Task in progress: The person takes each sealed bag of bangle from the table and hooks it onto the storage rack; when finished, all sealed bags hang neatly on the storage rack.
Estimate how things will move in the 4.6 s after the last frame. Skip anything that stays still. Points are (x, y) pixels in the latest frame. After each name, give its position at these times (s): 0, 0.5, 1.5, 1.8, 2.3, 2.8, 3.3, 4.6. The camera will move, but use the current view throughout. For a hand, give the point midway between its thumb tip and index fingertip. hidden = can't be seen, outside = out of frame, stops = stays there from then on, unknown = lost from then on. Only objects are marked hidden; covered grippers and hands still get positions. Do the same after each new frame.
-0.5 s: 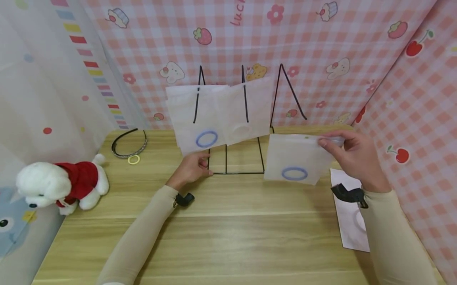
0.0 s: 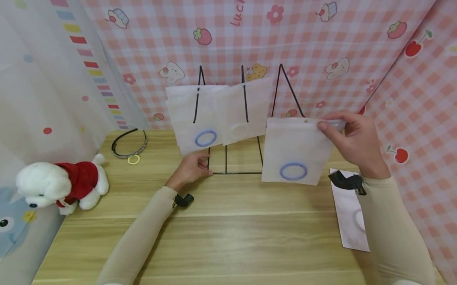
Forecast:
white sealed bag with blue bangle: (297, 152) (296, 141) (285, 114) (282, 110) stops
right hand: (317, 125) (310, 116) (294, 87) (295, 84) (319, 91) (337, 128) (346, 155) (351, 181)

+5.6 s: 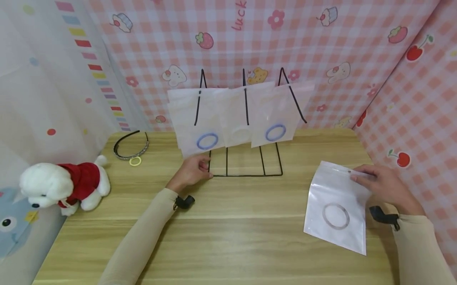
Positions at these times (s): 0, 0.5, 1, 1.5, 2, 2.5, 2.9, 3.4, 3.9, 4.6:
white sealed bag with gray-brown bangle: (338, 207) (322, 200) (316, 194) (303, 170) (282, 167) (262, 160) (249, 158) (246, 152) (245, 141) (244, 120)
right hand: (343, 175) (336, 168) (326, 163) (316, 152) (296, 141) (273, 136) (258, 134) (253, 125) (253, 114) (252, 97)

